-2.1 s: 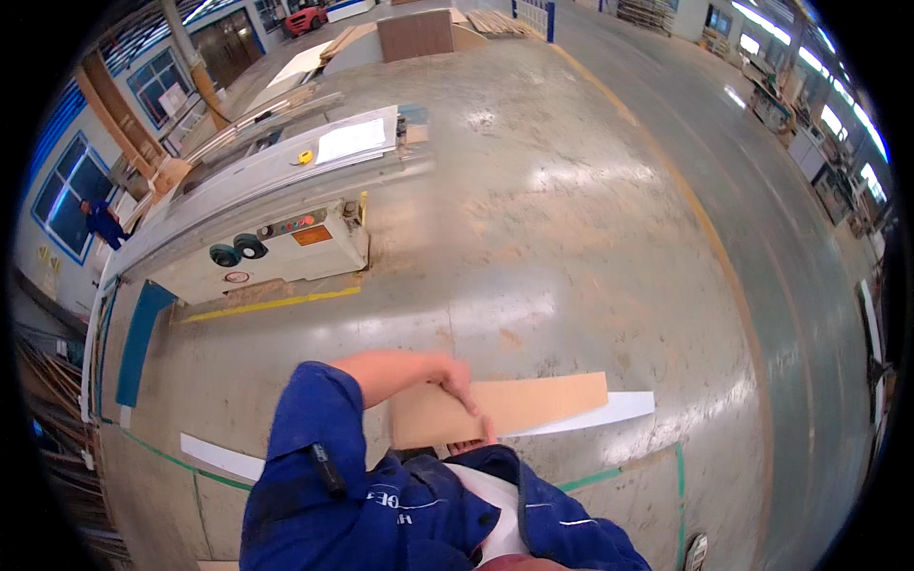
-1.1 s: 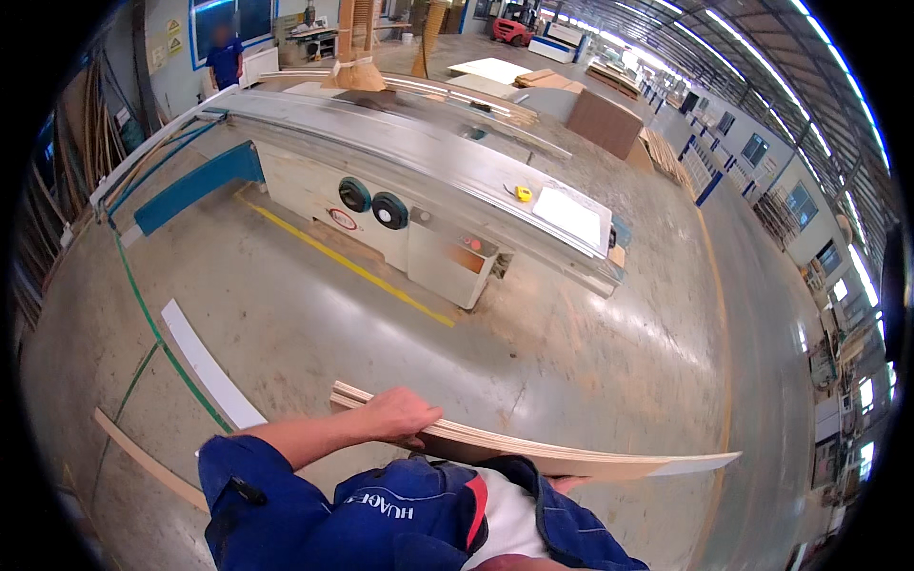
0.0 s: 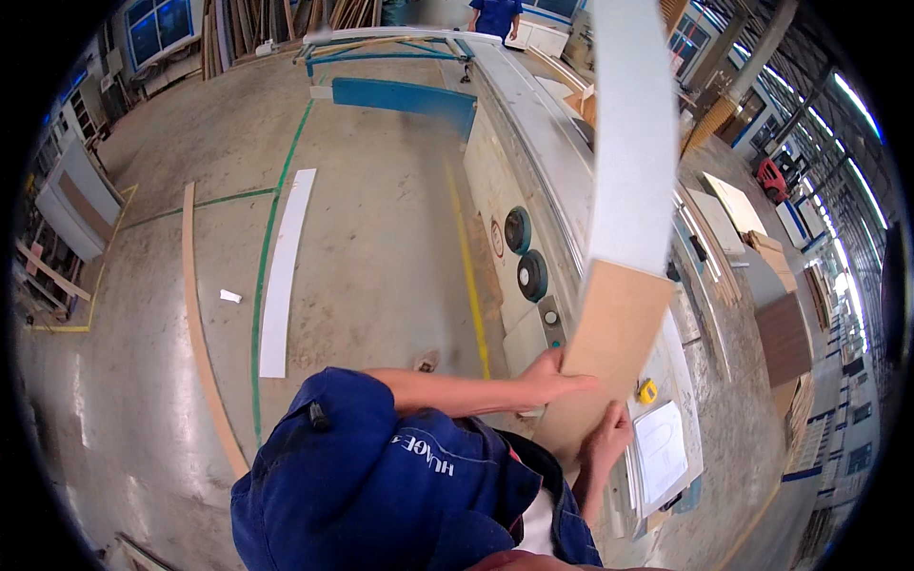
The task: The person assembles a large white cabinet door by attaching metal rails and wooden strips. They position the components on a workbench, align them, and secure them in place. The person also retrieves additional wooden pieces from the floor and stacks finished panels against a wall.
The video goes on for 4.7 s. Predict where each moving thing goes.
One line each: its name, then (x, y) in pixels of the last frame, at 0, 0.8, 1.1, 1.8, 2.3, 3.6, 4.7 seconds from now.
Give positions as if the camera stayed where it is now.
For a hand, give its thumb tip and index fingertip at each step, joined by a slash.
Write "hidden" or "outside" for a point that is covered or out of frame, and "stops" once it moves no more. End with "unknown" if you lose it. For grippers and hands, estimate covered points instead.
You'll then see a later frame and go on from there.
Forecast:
short tan wooden board: (606, 357) (569, 310) (555, 297) (571, 242) (566, 238) (566, 238) (543, 108)
long white-faced board with tan back: (631, 214) (570, 150) (579, 135) (563, 126) stops
panel saw sliding table with crosscut fence: (557, 164) (557, 164) (557, 164) (647, 193) (641, 229) (583, 167) (518, 112)
left hand: (595, 385)/(597, 362) (577, 230)/(574, 234) (565, 206)/(563, 211) (560, 170)/(547, 183) (543, 172)/(533, 187) (494, 183)/(488, 186) (523, 104)/(534, 111)
right hand: (616, 405)/(601, 415) (607, 397)/(620, 414) (610, 342)/(616, 370) (628, 360)/(639, 373) (625, 361)/(639, 376) (604, 225)/(623, 228) (538, 73)/(537, 84)

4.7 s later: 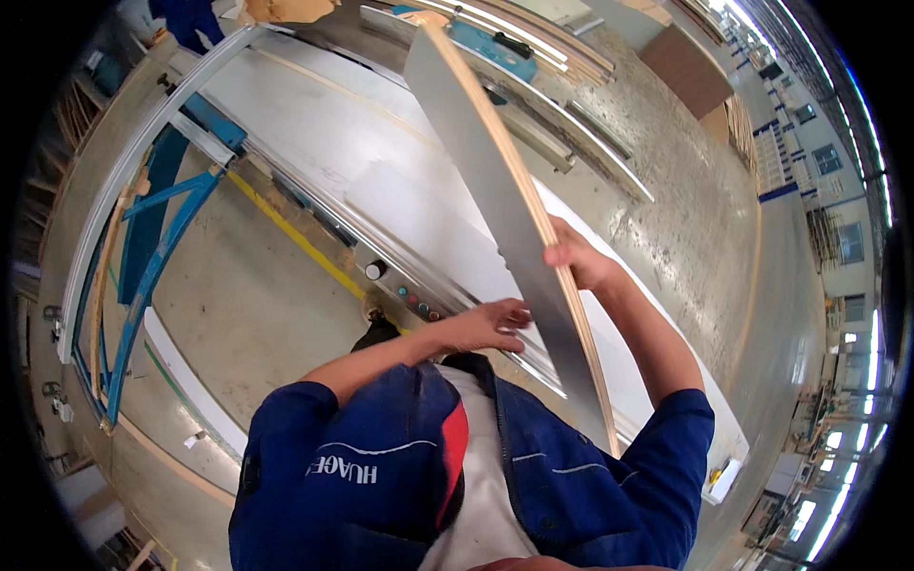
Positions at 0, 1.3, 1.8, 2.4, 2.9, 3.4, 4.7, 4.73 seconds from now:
short tan wooden board: (511, 221) (371, 79) (397, 102) (416, 91) (445, 99) (472, 120) (461, 114) (461, 114)
panel saw sliding table with crosscut fence: (400, 178) (427, 254) (427, 254) (427, 254) (427, 254) (427, 254) (511, 211) (512, 211)
left hand: (522, 350)/(537, 312) (352, 57)/(354, 78) (395, 102)/(396, 96) (398, 78)/(379, 59) (436, 88)/(417, 63) (466, 103)/(447, 74) (449, 98)/(434, 74) (445, 97)/(429, 74)
right hand: (546, 260)/(504, 222) (421, 101)/(420, 83) (486, 174)/(491, 144) (506, 163)/(513, 137) (555, 180)/(567, 156) (594, 214)/(604, 233) (592, 205)/(594, 223) (591, 203)/(593, 220)

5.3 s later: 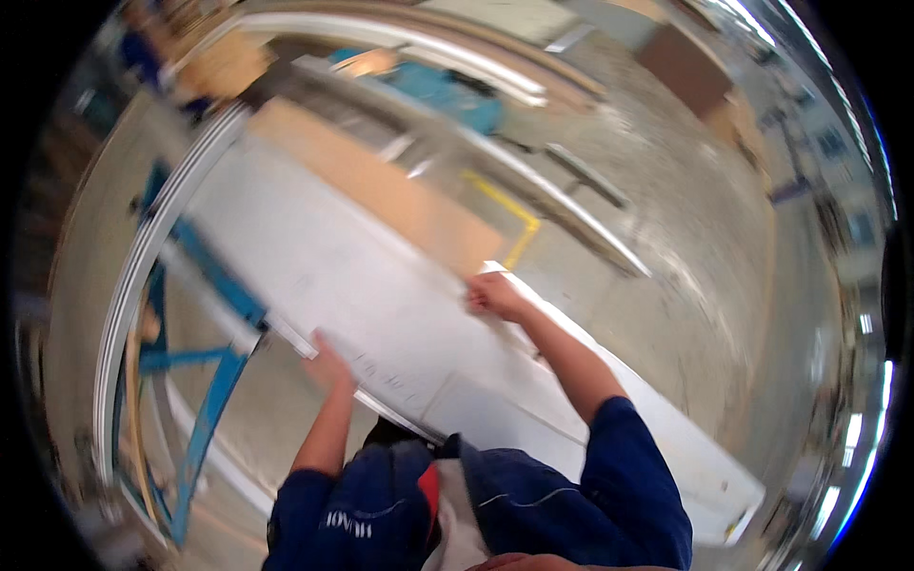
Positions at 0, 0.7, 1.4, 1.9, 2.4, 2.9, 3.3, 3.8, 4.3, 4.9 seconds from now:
short tan wooden board: (378, 183) (313, 169) (264, 147) (233, 137) (208, 131) (208, 130) (210, 120) (198, 115) (170, 113) (117, 102)
panel saw sliding table with crosscut fence: (436, 335) (408, 307) (399, 268) (378, 260) (352, 247) (342, 252) (338, 247) (332, 234) (312, 227) (318, 213)
left hand: (313, 334)/(310, 353) (278, 300)/(276, 326) (241, 278)/(245, 303) (214, 261)/(221, 286) (203, 245)/(205, 270) (194, 239)/(198, 265) (189, 230)/(191, 255) (177, 212)/(179, 238) (161, 201)/(162, 227) (147, 202)/(151, 229)
right hand: (467, 277)/(476, 294) (418, 240)/(422, 251) (367, 206)/(373, 220) (335, 187)/(341, 199) (313, 173)/(317, 184) (294, 162)/(299, 173) (283, 155)/(287, 165) (263, 142)/(267, 153) (234, 134)/(237, 145) (351, 290)/(360, 284)

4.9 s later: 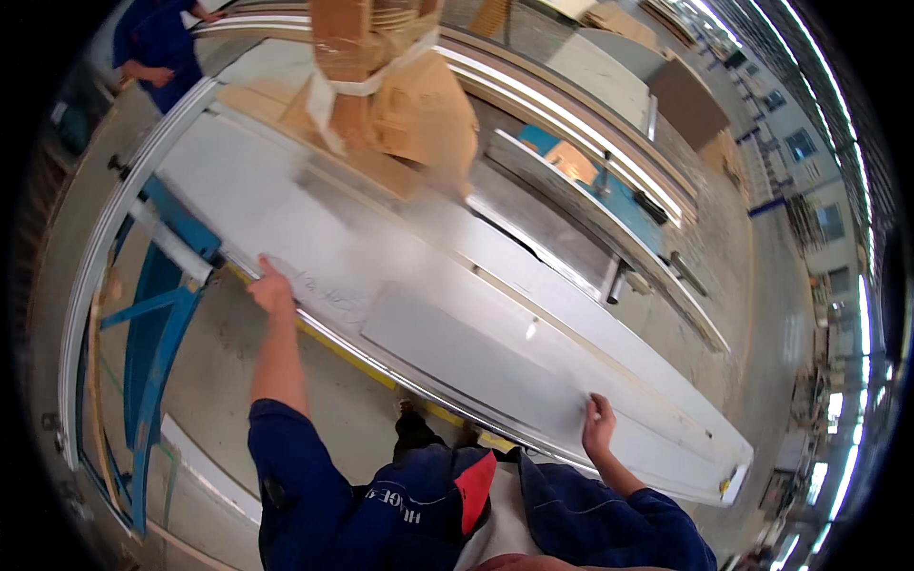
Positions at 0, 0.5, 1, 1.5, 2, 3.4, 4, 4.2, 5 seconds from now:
long white-faced board with tan back: (521, 383) (521, 383) (521, 383) (521, 383) (521, 383) (521, 383) (521, 383) (521, 383) (605, 434)
panel saw sliding table with crosscut fence: (428, 278) (440, 281) (412, 255) (413, 269) (444, 289) (398, 298) (509, 372) (554, 397) (674, 513)
left hand: (262, 252)/(260, 285) (240, 230)/(244, 262) (229, 234)/(243, 248) (234, 245)/(244, 260) (230, 249)/(241, 266) (239, 268)/(246, 281) (290, 316)/(296, 322) (316, 338)/(321, 338) (574, 461)/(614, 436)
right hand: (590, 404)/(591, 398) (585, 488)/(587, 489) (602, 462)/(597, 468) (613, 440)/(591, 449) (604, 443)/(585, 459) (605, 446)/(584, 460) (626, 452)/(607, 464) (633, 455)/(616, 469) (610, 484)/(601, 479)

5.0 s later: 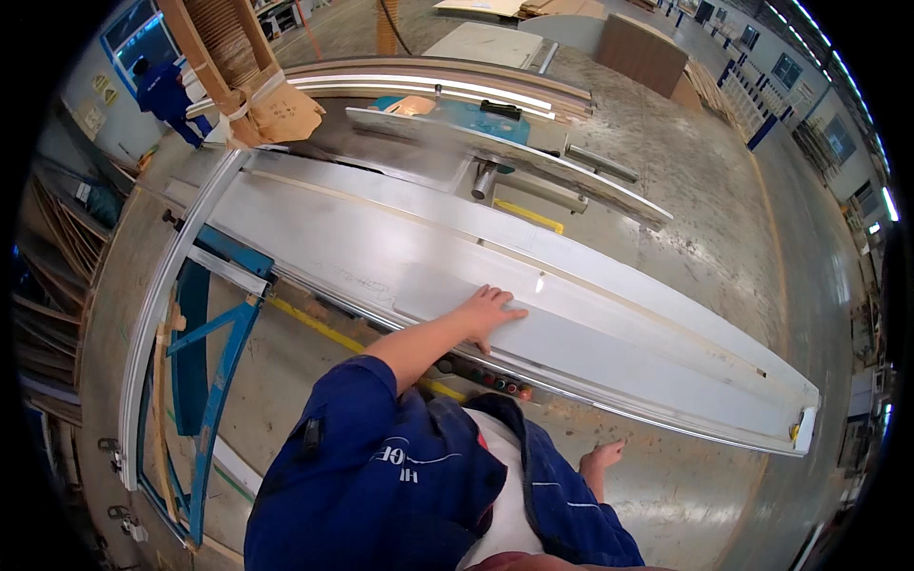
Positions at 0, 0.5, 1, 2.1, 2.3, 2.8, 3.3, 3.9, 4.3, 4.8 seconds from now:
long white-faced board with tan back: (571, 350) (568, 368) (509, 393) (517, 384) (513, 375) (497, 310) (435, 262) (436, 290) (498, 313) (547, 374)
left hand: (484, 349)/(526, 311) (495, 391)/(535, 352) (432, 428)/(467, 386) (495, 407)/(456, 393) (468, 415)/(428, 408) (513, 350)/(478, 344) (425, 329)/(409, 349) (361, 376)/(364, 399) (413, 338)/(407, 362) (539, 372)/(499, 383)
right hand: (625, 438)/(617, 436) (650, 439)/(636, 429) (656, 389)/(643, 371) (649, 391)/(627, 370) (645, 370)/(621, 350) (547, 353)/(529, 341) (502, 344)/(478, 348) (470, 297)/(448, 300) (507, 296)/(488, 302) (690, 322)/(673, 312)

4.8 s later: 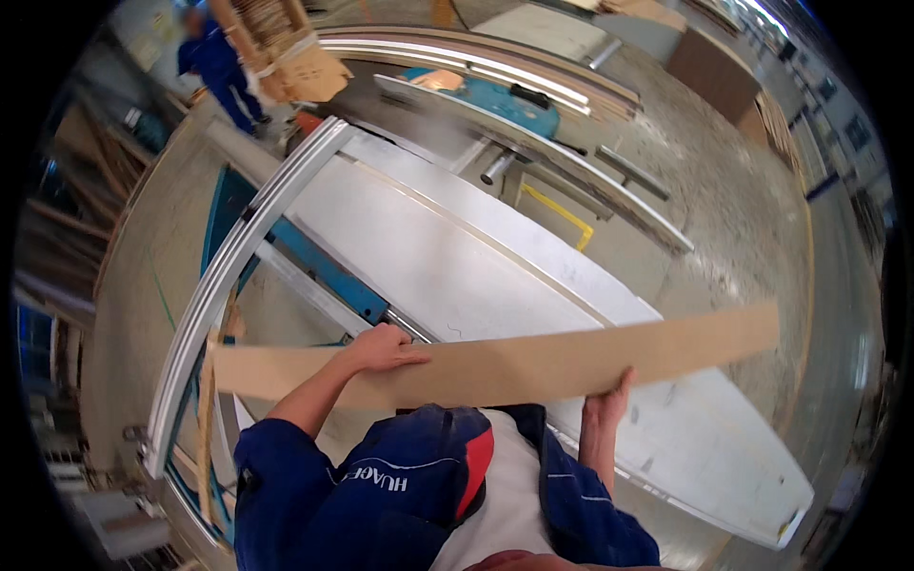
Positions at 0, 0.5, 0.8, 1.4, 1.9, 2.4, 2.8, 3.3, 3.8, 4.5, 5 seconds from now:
long white-faced board with tan back: (503, 368) (526, 339) (552, 318) (578, 294) (599, 298) (586, 277) (569, 257) (568, 246) (610, 278) (609, 269) (591, 258)
left hand: (429, 361)/(395, 358) (550, 338)/(514, 315) (569, 322)/(558, 291) (535, 266)/(539, 265) (519, 268)/(522, 245) (505, 250)/(481, 226) (496, 228)/(472, 206) (493, 223)/(474, 200) (475, 225)/(458, 206) (484, 227)/(464, 209) (507, 239)/(486, 217)
right hand: (634, 370)/(621, 352) (691, 413)/(682, 398) (701, 417)/(691, 398) (701, 415)/(687, 406) (684, 388)/(670, 383) (641, 360)/(661, 318) (636, 330)/(646, 291) (639, 324)/(646, 288) (626, 315)/(633, 279) (634, 310)/(642, 275) (634, 317)/(640, 281)

